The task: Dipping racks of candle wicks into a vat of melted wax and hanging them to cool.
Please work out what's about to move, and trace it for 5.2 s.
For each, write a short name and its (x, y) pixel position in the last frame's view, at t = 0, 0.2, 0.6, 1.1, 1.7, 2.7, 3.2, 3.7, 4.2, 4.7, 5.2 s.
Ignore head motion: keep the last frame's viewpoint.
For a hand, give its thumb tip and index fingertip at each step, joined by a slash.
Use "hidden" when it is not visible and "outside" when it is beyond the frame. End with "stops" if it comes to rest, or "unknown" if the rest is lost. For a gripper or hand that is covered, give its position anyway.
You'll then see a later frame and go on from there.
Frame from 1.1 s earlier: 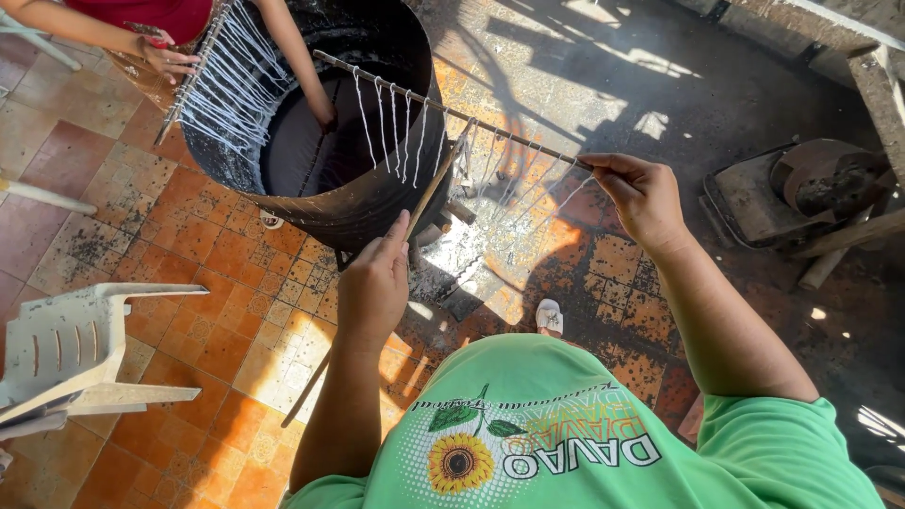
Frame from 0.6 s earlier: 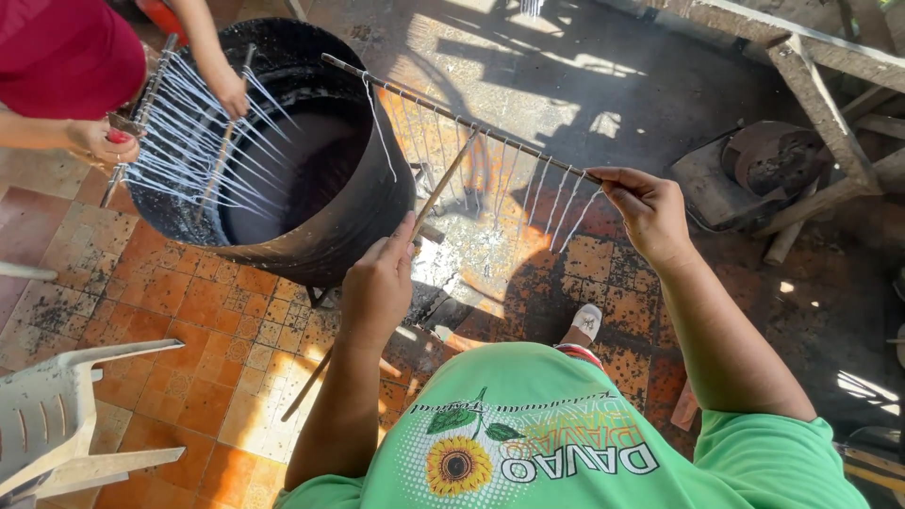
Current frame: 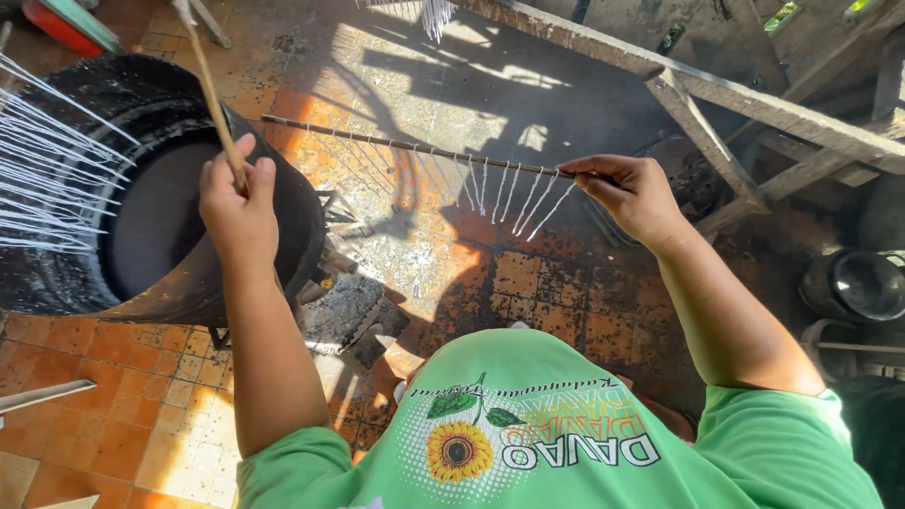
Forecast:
thin rod with hanging white wicks: (427, 151) (478, 133) (488, 65) outside outside outside outside outside outside outside outside
long wooden stick with waxy tip: (236, 167) (282, 129) (438, 81) outside outside outside outside outside outside outside (310, 14)
left hand: (268, 163)/(252, 142) (302, 115)/(291, 95) (440, 74)/(444, 38) outside outside outside outside outside outside outside (318, 4)/(335, 10)
right hand: (580, 181)/(564, 173) (630, 144)/(617, 138) (637, 71)/(622, 75) outside outside outside outside outside outside outside outside

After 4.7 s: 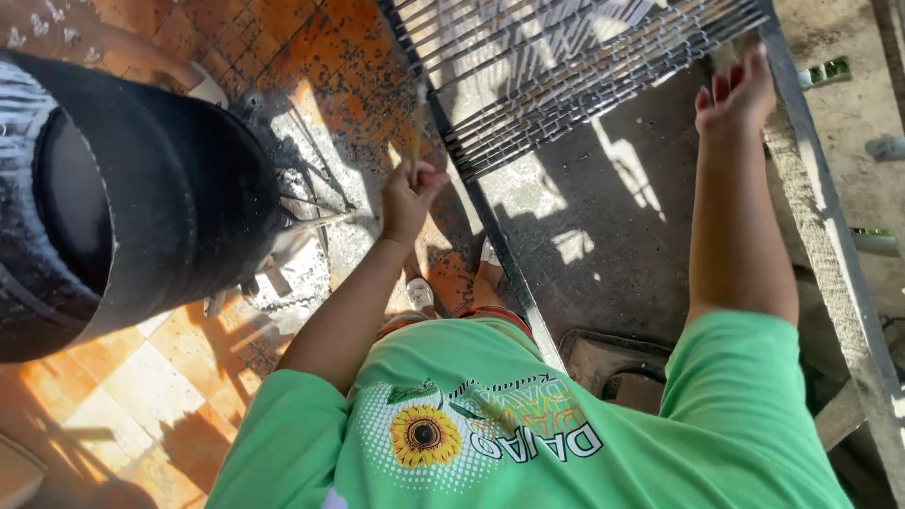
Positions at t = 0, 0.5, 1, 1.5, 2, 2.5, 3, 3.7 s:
long wooden stick with waxy tip: (414, 164) (234, 218) (115, 29) outside outside outside outside outside
left hand: (443, 178)/(431, 182) (255, 202)/(276, 219) (184, 91)/(222, 101) outside outside outside outside outside
right hand: (757, 55)/(744, 66) (572, 109)/(581, 101) (234, 173)/(227, 146) (179, 21)/(191, 5) outside outside outside outside

